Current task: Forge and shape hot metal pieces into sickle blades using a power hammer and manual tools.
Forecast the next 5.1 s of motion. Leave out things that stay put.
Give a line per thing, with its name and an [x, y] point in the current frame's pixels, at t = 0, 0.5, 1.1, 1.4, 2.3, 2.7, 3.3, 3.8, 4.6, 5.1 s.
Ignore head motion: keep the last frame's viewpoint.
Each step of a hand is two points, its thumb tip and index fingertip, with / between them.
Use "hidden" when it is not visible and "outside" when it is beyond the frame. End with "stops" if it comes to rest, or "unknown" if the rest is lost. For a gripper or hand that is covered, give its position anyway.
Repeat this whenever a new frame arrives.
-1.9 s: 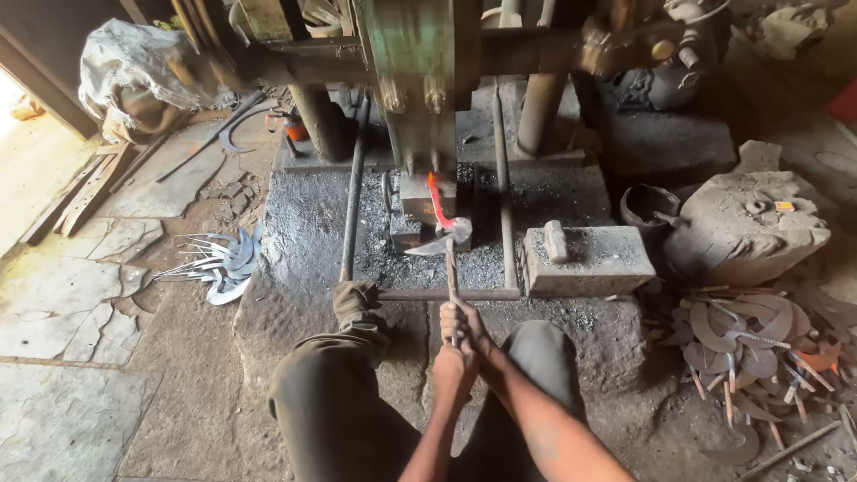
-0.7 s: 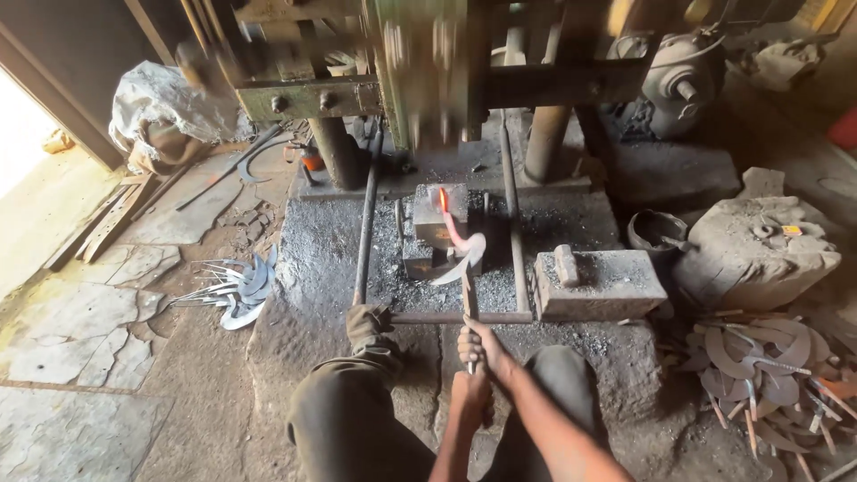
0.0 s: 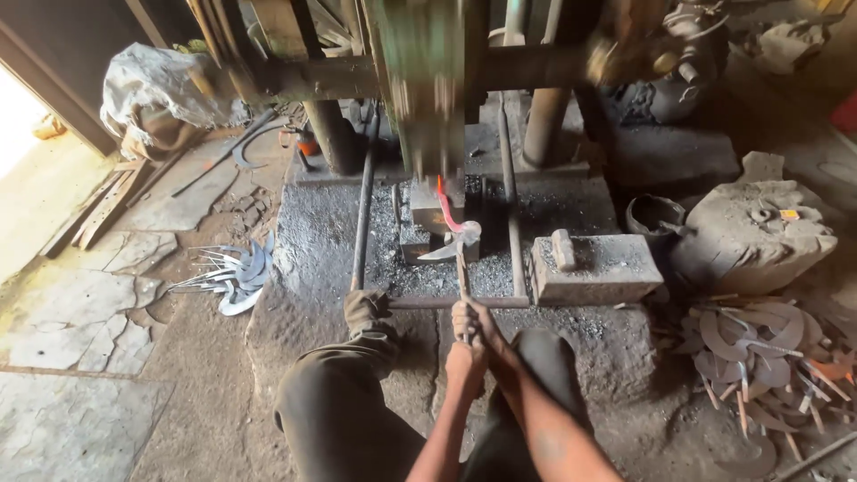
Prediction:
left hand: [477, 338]/[475, 353] [474, 342]/[480, 375] [472, 349]/[463, 361] [471, 361]/[469, 378] [468, 348]/[462, 365] [469, 348]/[478, 380] [472, 351]/[464, 366] [475, 346]/[486, 377] [471, 358]/[465, 372] [477, 349]/[486, 375]
right hand: [463, 289]/[472, 308] [455, 308]/[464, 322] [459, 299]/[465, 315] [462, 310]/[464, 326] [453, 299]/[460, 317] [454, 312]/[462, 325] [459, 304]/[466, 321] [457, 311]/[464, 324] stops

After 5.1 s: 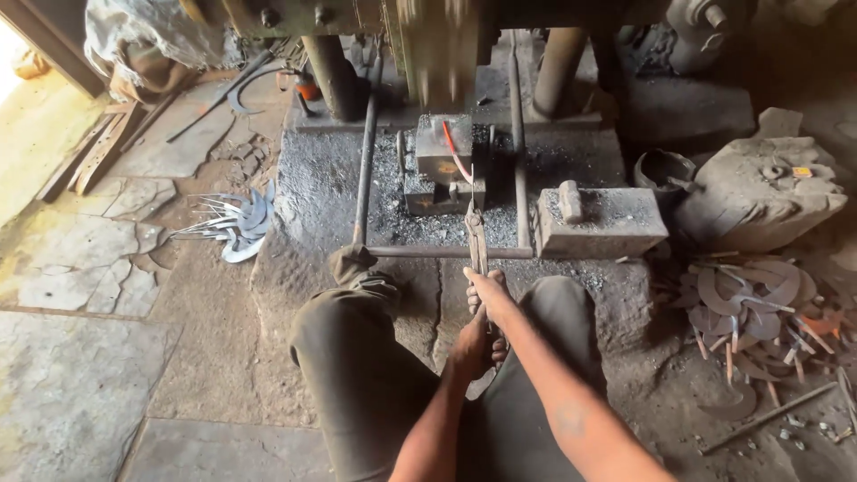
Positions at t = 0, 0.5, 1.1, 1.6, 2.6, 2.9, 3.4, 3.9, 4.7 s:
sickle blade with thin glowing tang: [469, 179] [470, 193] [479, 181] [471, 157] [399, 160] [400, 163] [399, 166] [402, 172] [424, 215]
long iron tongs: [478, 249] [470, 244] [491, 250] [486, 233] [442, 199] [441, 200] [443, 209] [443, 223] [452, 281]
left hand: [483, 302]/[490, 327] [489, 305]/[482, 323] [500, 302]/[510, 337] [506, 316]/[507, 321] [476, 253]/[476, 260] [472, 253]/[472, 259] [474, 266]/[477, 274] [475, 281]/[480, 289] [495, 353]/[492, 358]
right hand: [464, 268]/[473, 282] [470, 258]/[474, 273] [479, 267]/[490, 282] [473, 251]/[480, 264] [445, 225]/[454, 232] [444, 225]/[451, 230] [446, 237]/[455, 242] [447, 252]/[455, 258] [452, 313]/[459, 326]

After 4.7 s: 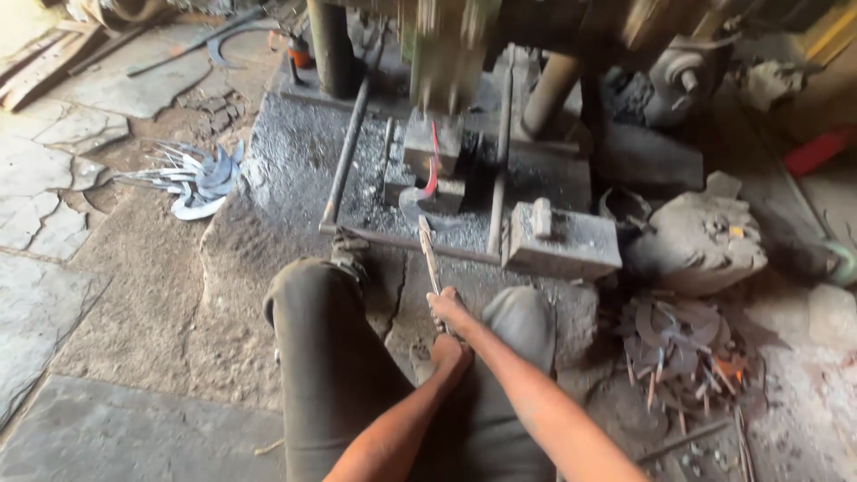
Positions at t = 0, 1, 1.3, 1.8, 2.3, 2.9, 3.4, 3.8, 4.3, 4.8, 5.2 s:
sickle blade with thin glowing tang: [418, 197] [445, 173] [445, 172] [447, 178] [445, 177] [396, 171] [201, 137] [177, 167] [177, 167] hidden hidden
long iron tongs: [431, 265] [435, 250] [437, 251] [437, 260] [434, 263] [415, 266] [276, 183] [340, 201] [534, 173] [604, 280] [601, 357]
power hammer treadle bar: [408, 244] [408, 244] [408, 244] [408, 244] [408, 244] [408, 244] [408, 244] [408, 244] [408, 244] [408, 244] [407, 265]
left hand: [459, 338]/[455, 344] [441, 336]/[428, 334] [441, 333]/[429, 333] [437, 343]/[423, 345] [432, 367]/[428, 366] [461, 360]/[458, 363] unknown
right hand: [428, 293]/[433, 306] [422, 261]/[425, 281] [423, 262]/[426, 282] [426, 272]/[428, 293] [423, 280]/[427, 301] [407, 294]/[416, 303] [297, 209]/[303, 207] [356, 227]/[359, 230] [548, 255]/[539, 266] [595, 306]/[573, 281] [593, 383]/[585, 362]

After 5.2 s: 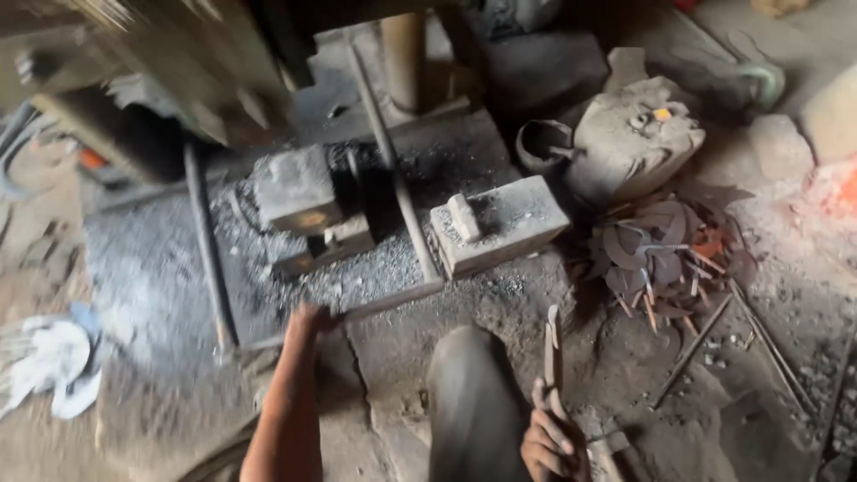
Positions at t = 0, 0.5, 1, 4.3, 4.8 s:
long iron tongs: [553, 364] [549, 367] [514, 351] [832, 326] [832, 326]
long iron tongs: hidden hidden hidden [856, 243] [825, 239]
left hand: [357, 299]/[336, 293] [346, 310]/[335, 319] [349, 307]/[337, 308] [846, 264]/[824, 259] [810, 257]/[783, 260]
right hand: [557, 394]/[539, 383] [531, 381]/[512, 373] [516, 395]/[504, 396] unknown

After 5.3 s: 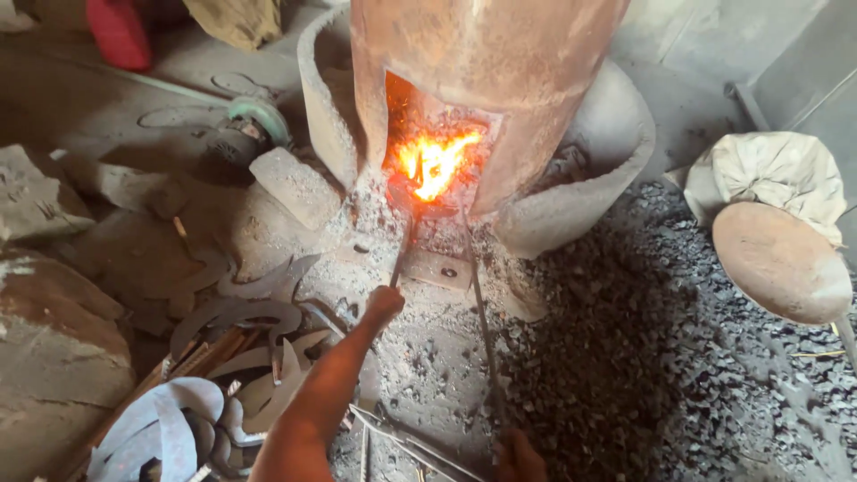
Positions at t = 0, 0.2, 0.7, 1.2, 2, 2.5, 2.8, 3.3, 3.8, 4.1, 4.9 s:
long iron tongs: [402, 254] [404, 261] [412, 263] [410, 260] [408, 258] [408, 255] [408, 255] [413, 251] [419, 263] [393, 295] [407, 363]
long iron poker rod: [485, 335] [467, 312] [473, 236] [473, 227] [465, 249] [455, 302] [468, 279] [465, 286] [469, 328] [463, 330] [447, 337]
curved sickle blank: [412, 204] [420, 206] [428, 207] [425, 205] [422, 206] [423, 206] [421, 204] [421, 206] [427, 212] [438, 214] [438, 214]
left hand: [400, 289]/[393, 297] [397, 301]/[392, 301] [401, 309]/[393, 306] [399, 315]/[392, 310] [395, 303]/[390, 301] [393, 302]/[388, 302] [399, 296]/[390, 299] [408, 295]/[403, 299] [412, 300]/[410, 306] [405, 327]/[402, 329] [528, 375]/[527, 343]
right hand: [492, 437]/[492, 427] [460, 403]/[461, 397] [475, 267]/[473, 283] [480, 267]/[478, 284] [441, 284]/[436, 286] [448, 333]/[440, 331] [457, 323]/[451, 322] [467, 348]/[461, 345] [472, 371]/[469, 367] [449, 430]/[446, 417] [622, 420]/[617, 407]

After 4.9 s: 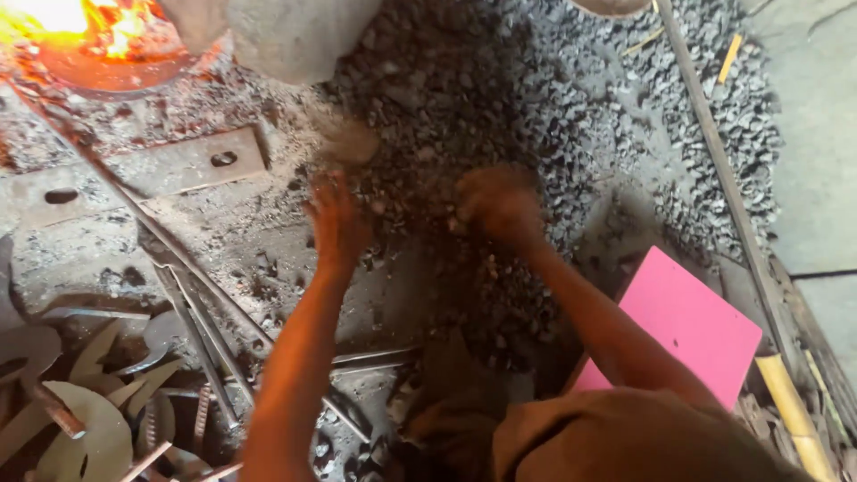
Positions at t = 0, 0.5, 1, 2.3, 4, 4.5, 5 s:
long iron tongs: [191, 315] [191, 315] [191, 315] [191, 315] [191, 315] [217, 334] [207, 313]
handful of charcoal: [442, 214] [490, 196] [412, 194] outside stops
left hand: [377, 213]/[359, 181] [453, 191]/[427, 167] [367, 194]/[370, 175] [492, 277]/[493, 246] unknown
right hand: [477, 212]/[469, 201] [528, 162]/[530, 148] [442, 174]/[422, 184] [532, 241]/[539, 231] [455, 239]/[443, 227] [193, 90]/[141, 56] [300, 301]/[309, 292]

